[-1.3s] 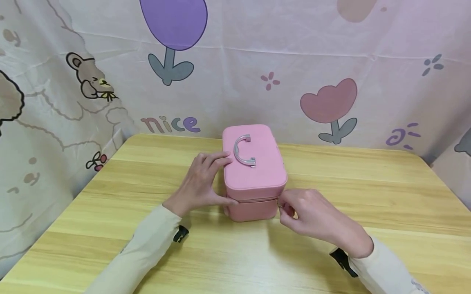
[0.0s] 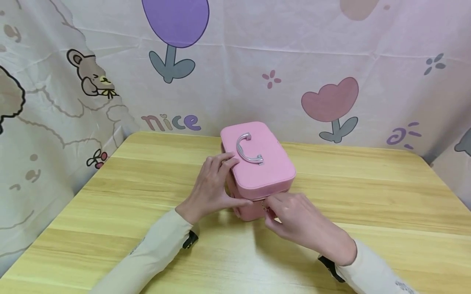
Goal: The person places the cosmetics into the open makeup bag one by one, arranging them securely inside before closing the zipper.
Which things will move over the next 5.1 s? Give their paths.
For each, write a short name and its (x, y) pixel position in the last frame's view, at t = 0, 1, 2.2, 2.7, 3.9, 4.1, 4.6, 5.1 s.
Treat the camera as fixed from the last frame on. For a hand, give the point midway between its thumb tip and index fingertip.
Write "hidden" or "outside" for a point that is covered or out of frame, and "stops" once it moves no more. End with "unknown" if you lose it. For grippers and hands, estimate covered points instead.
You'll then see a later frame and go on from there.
left hand: (240, 184) (234, 169) (234, 160) (235, 162) (240, 162) stops
right hand: (267, 217) (264, 210) (275, 204) (285, 209) (264, 217) (263, 218) (256, 214) (249, 210)

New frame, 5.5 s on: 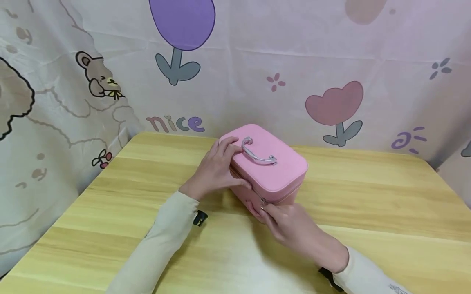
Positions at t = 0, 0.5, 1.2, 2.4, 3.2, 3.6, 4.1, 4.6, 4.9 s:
left hand: (242, 168) (237, 164) (231, 163) (228, 160) (228, 163) stops
right hand: (258, 218) (280, 215) (291, 209) (315, 195) (314, 196) (314, 199) (302, 198) (297, 199) (295, 199)

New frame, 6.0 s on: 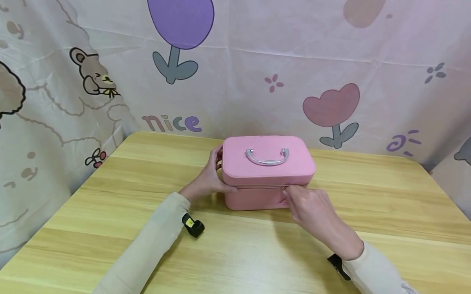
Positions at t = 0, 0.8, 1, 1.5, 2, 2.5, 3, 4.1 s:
right hand: (285, 200) (276, 199) (274, 199) (262, 200) (251, 200) (244, 202) (254, 206) (291, 201)

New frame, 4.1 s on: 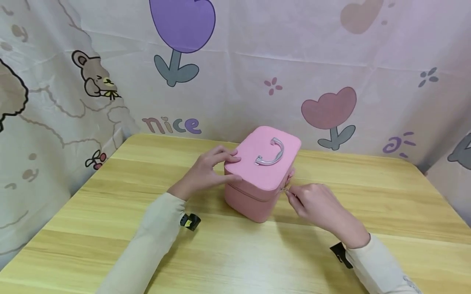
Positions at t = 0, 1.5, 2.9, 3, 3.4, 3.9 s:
right hand: (290, 201) (275, 213) (249, 217) (252, 218) (267, 219) (291, 210)

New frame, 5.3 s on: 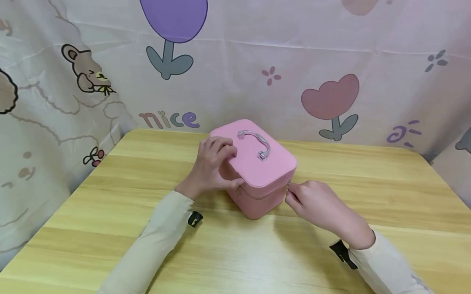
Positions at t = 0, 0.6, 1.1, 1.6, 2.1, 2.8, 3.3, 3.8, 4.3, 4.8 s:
left hand: (235, 168) (237, 171) (235, 172) (229, 165) (229, 163) (229, 164) (230, 164) (229, 165) (231, 164) (228, 159)
right hand: (290, 200) (285, 205) (285, 208) (290, 209) (284, 207) (269, 218) (256, 218) (241, 208) (246, 214) (297, 180)

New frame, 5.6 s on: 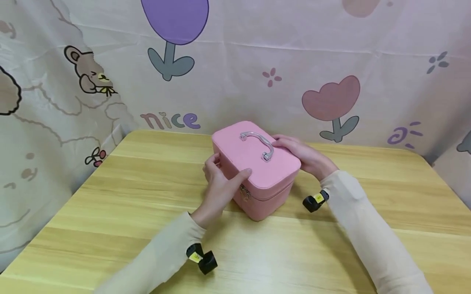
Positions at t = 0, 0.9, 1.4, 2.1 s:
pink makeup case with silver handle: (256, 169) (265, 180) (266, 180) (270, 170)
left hand: (228, 161) (242, 149) (215, 161) (226, 161)
right hand: (265, 142) (294, 148) (295, 149) (306, 151)

